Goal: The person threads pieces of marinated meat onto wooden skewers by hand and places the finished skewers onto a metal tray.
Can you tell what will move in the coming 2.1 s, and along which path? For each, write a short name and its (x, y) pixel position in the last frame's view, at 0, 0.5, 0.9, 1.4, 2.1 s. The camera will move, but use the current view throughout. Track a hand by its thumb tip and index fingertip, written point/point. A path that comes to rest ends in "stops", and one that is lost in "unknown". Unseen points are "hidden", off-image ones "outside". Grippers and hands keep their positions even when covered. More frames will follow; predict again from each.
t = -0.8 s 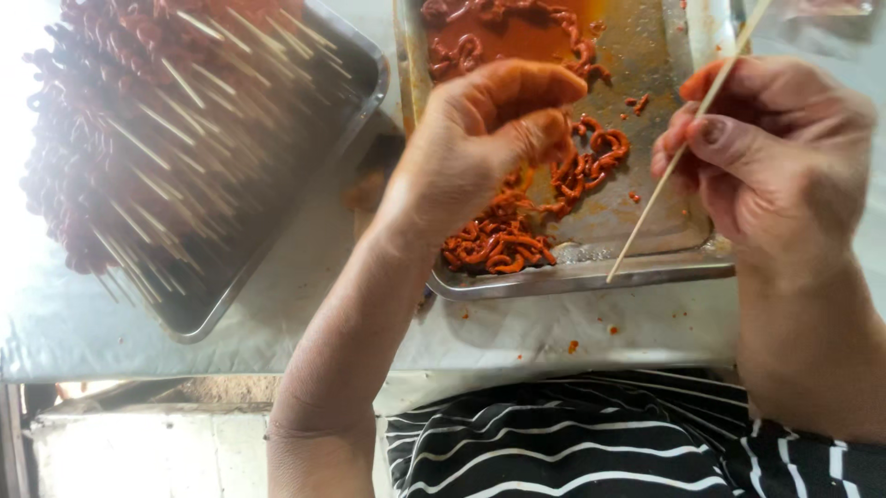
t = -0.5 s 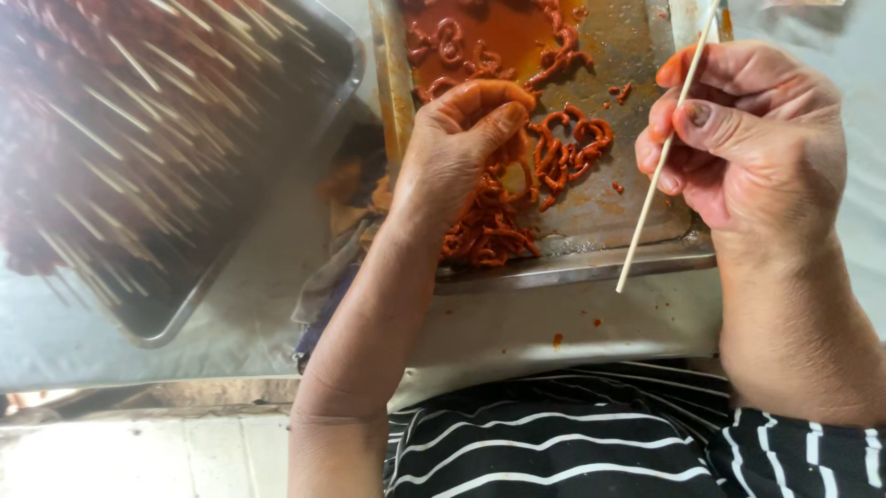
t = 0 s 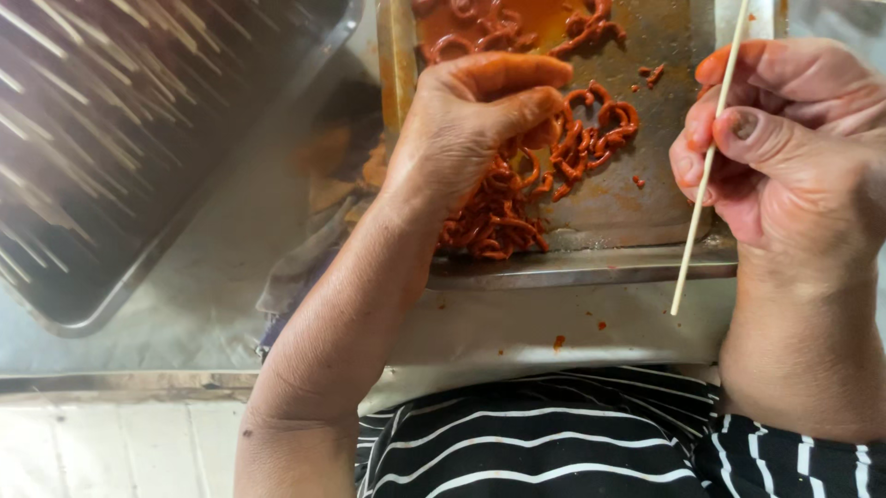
wooden skewer: (709, 162) (594, 142) (583, 137) (585, 139) (588, 133)
strip of red marinated meat: (540, 136) (533, 119) (530, 117) (533, 116) (540, 96)
left hand: (550, 99)/(555, 70) (517, 78)/(529, 51) (516, 75)/(523, 47) (547, 84)/(545, 56) (515, 79)/(524, 47)
right hand: (737, 109)/(725, 82) (626, 159)/(613, 151) (628, 158)/(607, 146) stops

